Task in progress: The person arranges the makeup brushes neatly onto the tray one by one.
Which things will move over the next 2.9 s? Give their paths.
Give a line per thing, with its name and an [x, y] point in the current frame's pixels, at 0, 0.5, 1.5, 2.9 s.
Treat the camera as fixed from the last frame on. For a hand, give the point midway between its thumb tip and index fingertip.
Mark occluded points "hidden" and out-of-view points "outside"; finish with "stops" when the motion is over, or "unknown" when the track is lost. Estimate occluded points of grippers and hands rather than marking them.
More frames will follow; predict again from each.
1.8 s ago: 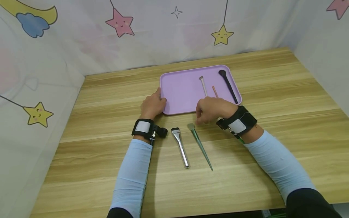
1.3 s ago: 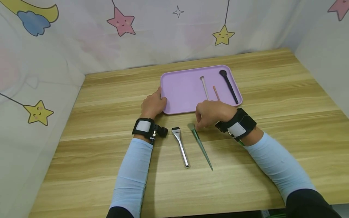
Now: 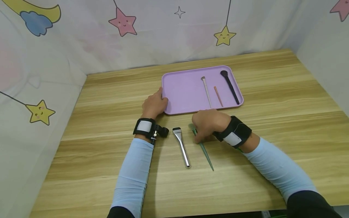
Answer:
green makeup brush: [201, 145] [203, 136] [197, 115] [195, 102]
right hand: [198, 137] [199, 135] [191, 114] [190, 101]

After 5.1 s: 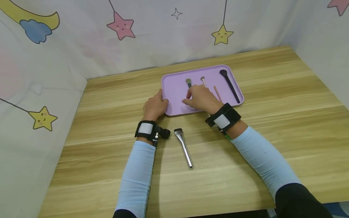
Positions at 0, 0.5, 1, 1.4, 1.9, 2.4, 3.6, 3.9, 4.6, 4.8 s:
right hand: [182, 102] [181, 108] [180, 114] [180, 118] [181, 120] [181, 124] [182, 133] [181, 134] [181, 136] [181, 137]

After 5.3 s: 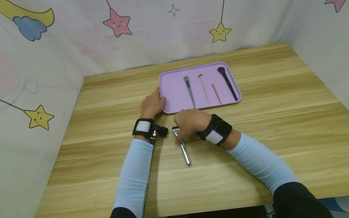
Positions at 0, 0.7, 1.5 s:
silver flat makeup brush: [182, 147] [186, 139] [180, 118]
right hand: [178, 138] [181, 136] [177, 119]

